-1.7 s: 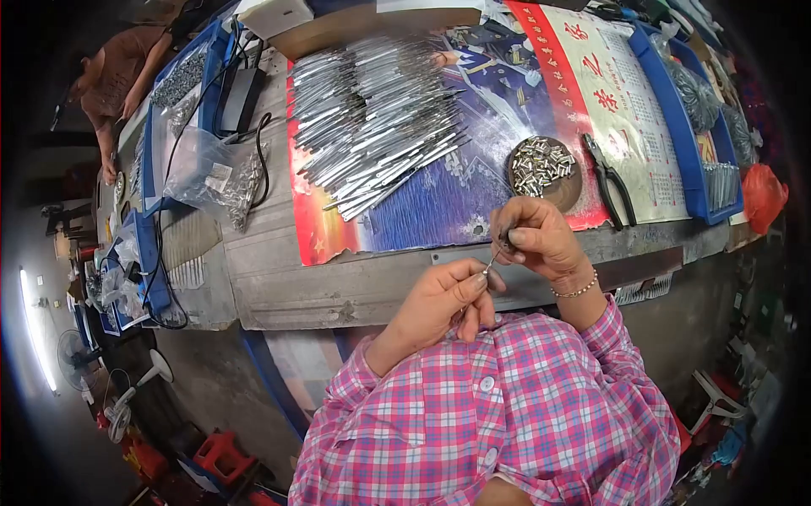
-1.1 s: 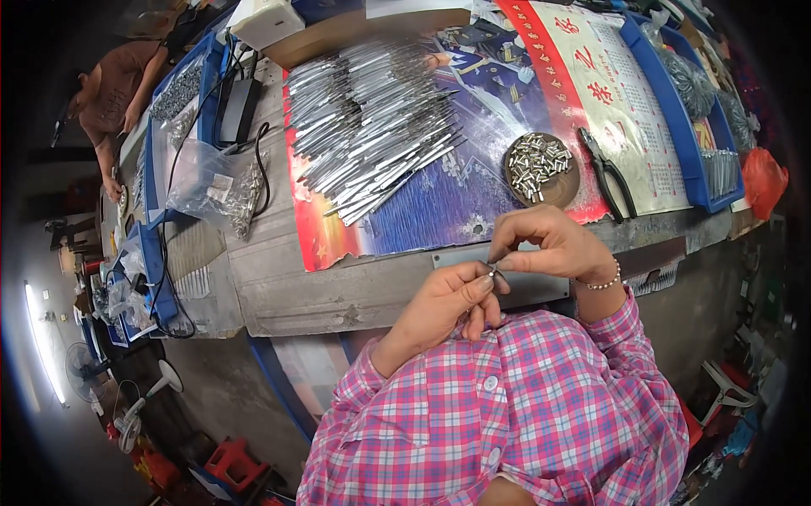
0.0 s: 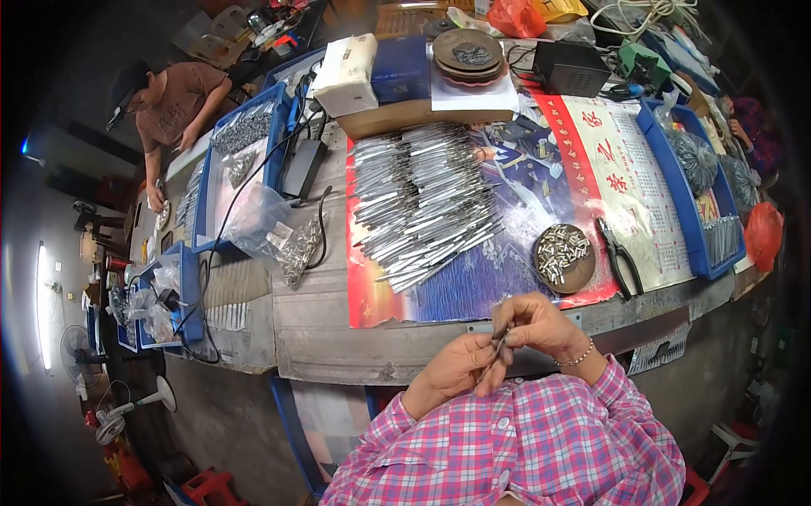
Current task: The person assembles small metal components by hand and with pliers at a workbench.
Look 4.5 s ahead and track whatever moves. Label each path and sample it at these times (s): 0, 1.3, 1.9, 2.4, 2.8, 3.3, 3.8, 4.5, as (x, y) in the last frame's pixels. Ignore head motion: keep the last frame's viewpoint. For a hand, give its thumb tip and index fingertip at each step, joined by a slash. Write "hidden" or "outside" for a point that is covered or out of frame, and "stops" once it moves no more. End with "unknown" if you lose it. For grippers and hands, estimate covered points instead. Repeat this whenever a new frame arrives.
thin silver metal rod: (497, 349) (498, 338) (496, 333) (480, 322) (477, 312) (471, 321) (472, 333) (469, 348)
left hand: (490, 345)/(504, 358) (492, 339)/(502, 356) (492, 336)/(501, 352) (478, 326)/(482, 326) (481, 318)/(494, 317) (470, 324)/(469, 319) (472, 328)/(473, 323) (471, 327)/(475, 326)
right hand: (506, 336)/(507, 333) (498, 322)/(501, 323) (492, 320)/(501, 322) (488, 309)/(490, 312) (478, 334)/(466, 337) (477, 346)/(475, 341) (478, 343)/(479, 339) (476, 351)/(474, 350)

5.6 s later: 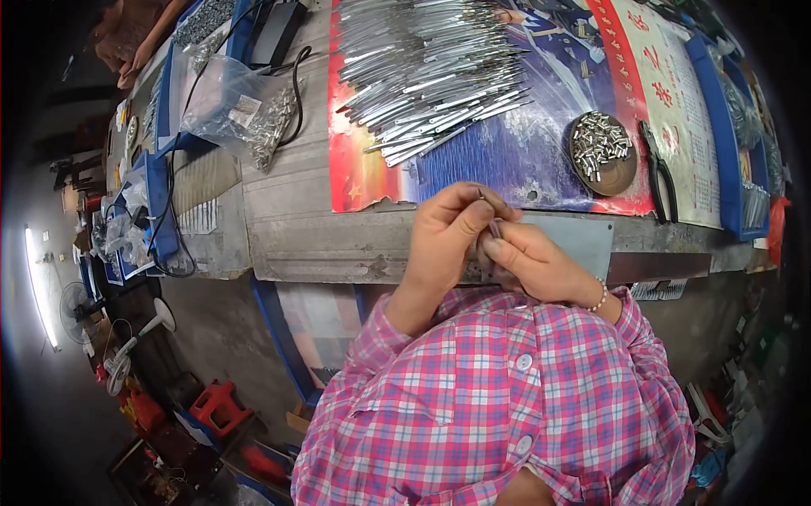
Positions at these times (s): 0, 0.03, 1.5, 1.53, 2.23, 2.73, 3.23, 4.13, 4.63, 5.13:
thin silver metal rod: (493, 226) (495, 225) (508, 230) (509, 232) (521, 247) (525, 251) (516, 235) (521, 226) (511, 228) (515, 229)
black-handled pliers: (656, 167) (656, 167) (656, 167) (656, 167) (656, 167) (656, 167) (657, 169) (573, 221) (544, 240) (548, 239)
left hand: (480, 207)/(490, 219) (487, 208)/(494, 219) (510, 237)/(516, 244) (509, 237)/(514, 242) (515, 250)/(527, 270) (518, 252)/(528, 275) (511, 235)/(526, 255) (514, 225)/(534, 238) (502, 234)/(525, 241) (508, 234)/(525, 245)
right hand: (490, 248)/(488, 269) (488, 244)/(484, 261) (522, 215)/(524, 219) (522, 213)/(521, 216) (543, 211)/(540, 213) (546, 215)/(542, 221) (654, 182)/(662, 171) (583, 279)/(581, 273) (547, 302)/(554, 292) (542, 283)/(529, 251)

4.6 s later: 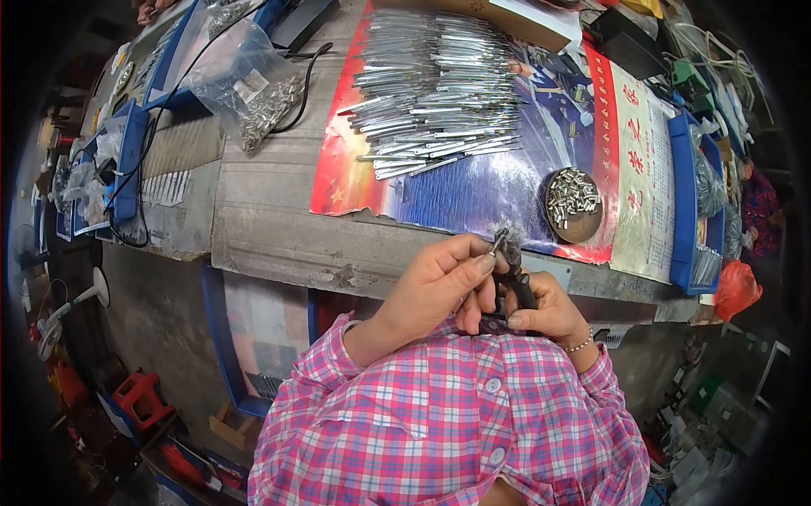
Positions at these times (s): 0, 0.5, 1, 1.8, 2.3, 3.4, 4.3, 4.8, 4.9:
thin silver metal rod: (492, 254) (495, 256) (483, 254) (482, 259) (481, 261) (518, 271) (505, 277) (498, 268) (500, 269)
black-handled pliers: (512, 272) (516, 270) (513, 273) (514, 275) (511, 279) (623, 224) stops
left hand: (484, 258)/(501, 267) (490, 259)/(501, 272) (487, 260)/(482, 272) (481, 262)/(479, 284) (481, 263)/(476, 290) (513, 274)/(524, 291) (500, 275)/(502, 301) (493, 270)/(498, 295) (495, 270)/(498, 298)
right hand: (512, 326)/(517, 319) (508, 309)/(497, 279) (505, 306)/(515, 298) (510, 300)/(520, 298) (505, 308)/(520, 305) (562, 259)/(559, 244) (518, 268)/(518, 270) (528, 246)/(517, 245) (529, 250)/(521, 246)

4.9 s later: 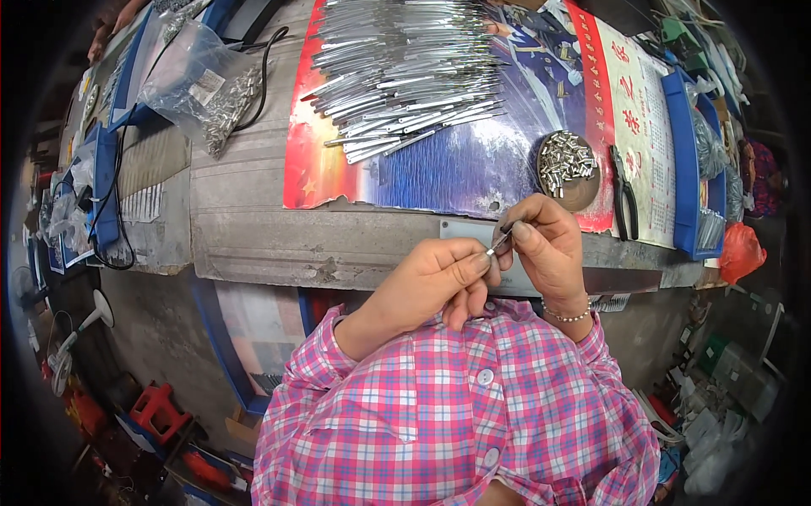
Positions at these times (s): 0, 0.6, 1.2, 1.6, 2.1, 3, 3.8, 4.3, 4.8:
thin silver metal rod: (490, 252) (483, 261) (482, 265) (476, 263) (474, 267) (447, 268) (391, 257) (330, 320) (330, 382)
left hand: (484, 254)/(491, 283) (480, 266)/(486, 292) (476, 267)/(483, 295) (470, 265)/(480, 291) (469, 270)/(477, 296) (441, 270)/(455, 295) (369, 274)/(366, 248) (318, 335)/(317, 328) (329, 384)/(325, 382)
right hand: (521, 228)/(512, 224) (570, 196)/(556, 194) (503, 245)/(499, 238) (512, 228)/(501, 224) (495, 241)/(492, 240) (566, 192)/(552, 187) (402, 274)/(403, 290) (358, 317)/(366, 308) (358, 341)/(363, 322)

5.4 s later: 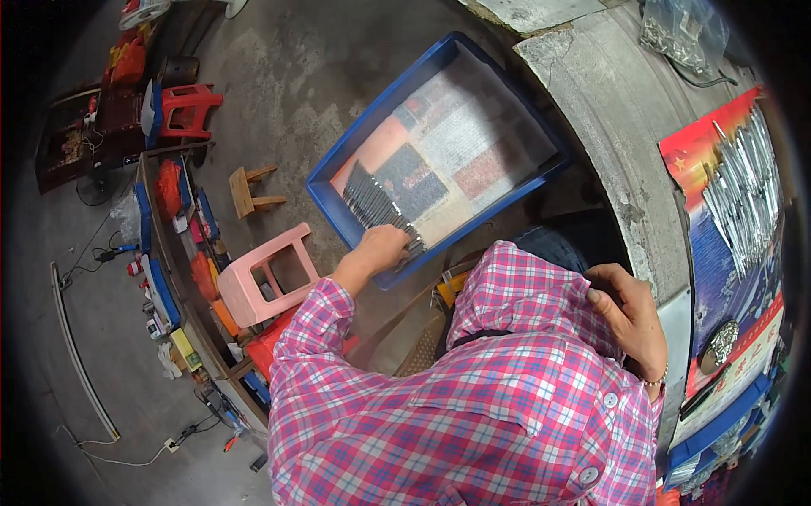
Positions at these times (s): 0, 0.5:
left hand: (404, 254)/(400, 247) (422, 237)/(421, 236)

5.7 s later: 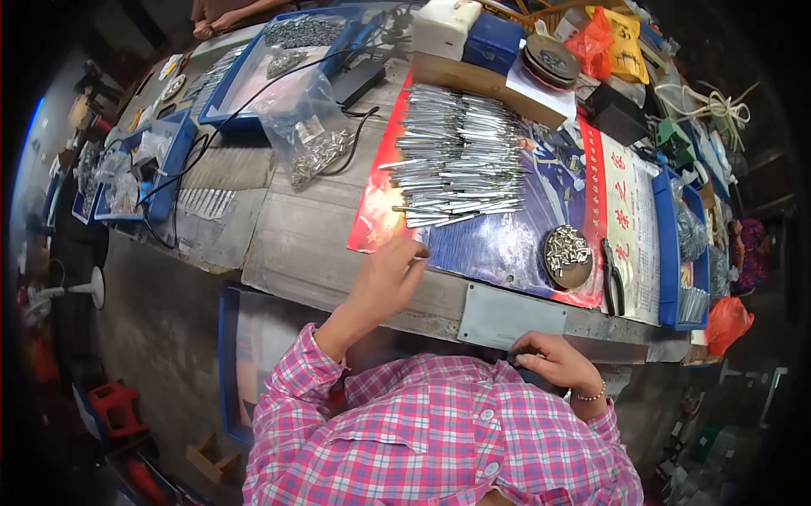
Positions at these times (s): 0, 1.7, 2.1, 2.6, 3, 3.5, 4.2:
thin silver metal rod: hidden hidden (458, 254) (459, 291) (466, 296) (512, 300) (528, 303)
small silver metal sleeve: hidden hidden hidden hidden hidden (563, 274) (546, 275)
left hand: (422, 264)/(423, 255) (456, 257)/(458, 251) (453, 263)/(455, 254) (456, 299)/(462, 286) (465, 305)/(468, 294) (513, 305)/(516, 298) (528, 305)/(533, 310)
right hand: (523, 360)/(518, 354) (514, 342)/(510, 336) (531, 325)/(526, 319) (567, 277)/(572, 270) (569, 269)/(569, 262) (566, 276)/(569, 255) (556, 272)/(552, 258)

